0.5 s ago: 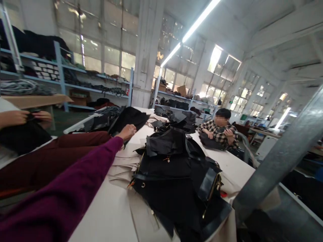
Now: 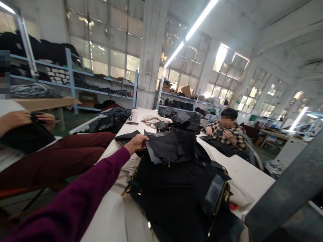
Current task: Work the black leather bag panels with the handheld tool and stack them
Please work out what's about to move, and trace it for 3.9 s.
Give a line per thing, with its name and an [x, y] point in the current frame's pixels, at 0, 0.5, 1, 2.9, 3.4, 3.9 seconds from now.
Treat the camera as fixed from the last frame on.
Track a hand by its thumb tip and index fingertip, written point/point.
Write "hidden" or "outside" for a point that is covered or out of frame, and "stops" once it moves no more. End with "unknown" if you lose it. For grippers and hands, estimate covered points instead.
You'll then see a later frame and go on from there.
black leather bag panel: [171, 194] [150, 207] [135, 209] outside outside outside
left hand: [150, 141]/[148, 139] [95, 232]/[107, 215] outside/[100, 219] outside [92, 239]/outside outside

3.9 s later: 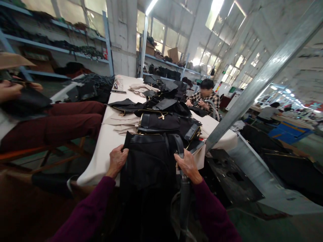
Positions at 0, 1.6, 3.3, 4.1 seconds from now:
black curved handheld tool: hidden [174, 172] [155, 149] [146, 163]
black leather bag panel: [149, 167] [116, 144] [113, 144] [113, 147]
left hand: [126, 149]/[127, 153] [128, 152]/[127, 143] [125, 152]/[125, 146] [123, 169]/[130, 164]

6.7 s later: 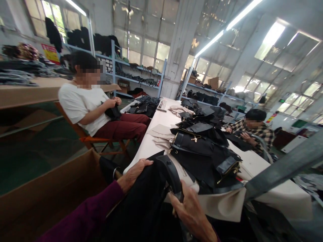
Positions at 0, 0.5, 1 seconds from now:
black curved handheld tool: hidden [192, 182] [215, 194]
black leather bag panel: [142, 200] [140, 202] [154, 142]
left hand: [154, 164]/[156, 166] [154, 157]/[154, 157] [169, 157]/[176, 154]

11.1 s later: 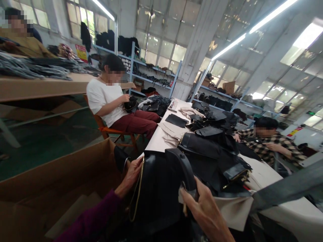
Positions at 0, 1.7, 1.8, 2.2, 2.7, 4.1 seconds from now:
black curved handheld tool: [186, 172] [208, 176] [208, 177] [209, 184] [222, 190] [204, 186]
black leather bag panel: [159, 192] [188, 145] [188, 145] [188, 146] [190, 150] hidden
left hand: [150, 161]/[153, 159] [186, 158]/[190, 148] [186, 157]/[187, 150] [192, 159]/[192, 160] [199, 152]/[209, 148] unknown
right hand: [182, 187]/[182, 187] [205, 184]/[206, 188] [205, 185]/[206, 190] [205, 194]/[207, 197] [218, 200]/[219, 203] [202, 206]/[201, 203]

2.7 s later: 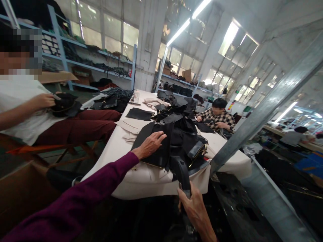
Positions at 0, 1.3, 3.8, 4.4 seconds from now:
black curved handheld tool: [183, 175] [162, 182] [173, 168] [172, 156]
black leather bag panel: [154, 143] hidden [137, 114] [137, 114]
black leather bag panel: [185, 143] [185, 143] [172, 142] [167, 145]
right hand: [180, 187]/[181, 189] [160, 207]/[160, 203] [172, 180]/[172, 179] [167, 168]/[168, 171]

